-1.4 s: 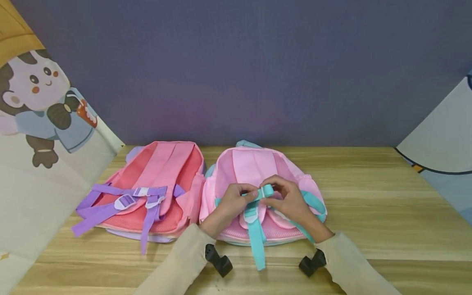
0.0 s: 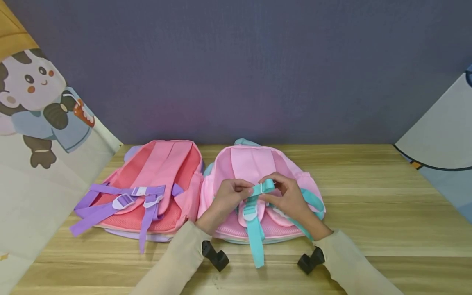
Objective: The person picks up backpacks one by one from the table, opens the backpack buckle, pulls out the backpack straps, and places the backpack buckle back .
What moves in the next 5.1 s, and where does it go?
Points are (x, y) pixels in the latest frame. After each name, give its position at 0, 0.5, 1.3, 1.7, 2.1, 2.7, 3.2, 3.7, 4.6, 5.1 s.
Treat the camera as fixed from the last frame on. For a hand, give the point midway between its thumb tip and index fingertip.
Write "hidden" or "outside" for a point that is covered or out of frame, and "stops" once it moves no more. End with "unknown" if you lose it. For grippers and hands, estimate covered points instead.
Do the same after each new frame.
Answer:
left hand: (256, 191) (258, 190) (259, 190) (258, 190) (257, 189) (265, 192) stops
right hand: (262, 191) (261, 192) (260, 193) (261, 192) (260, 192) (262, 191) (264, 189) (268, 186) (267, 187) (273, 186)

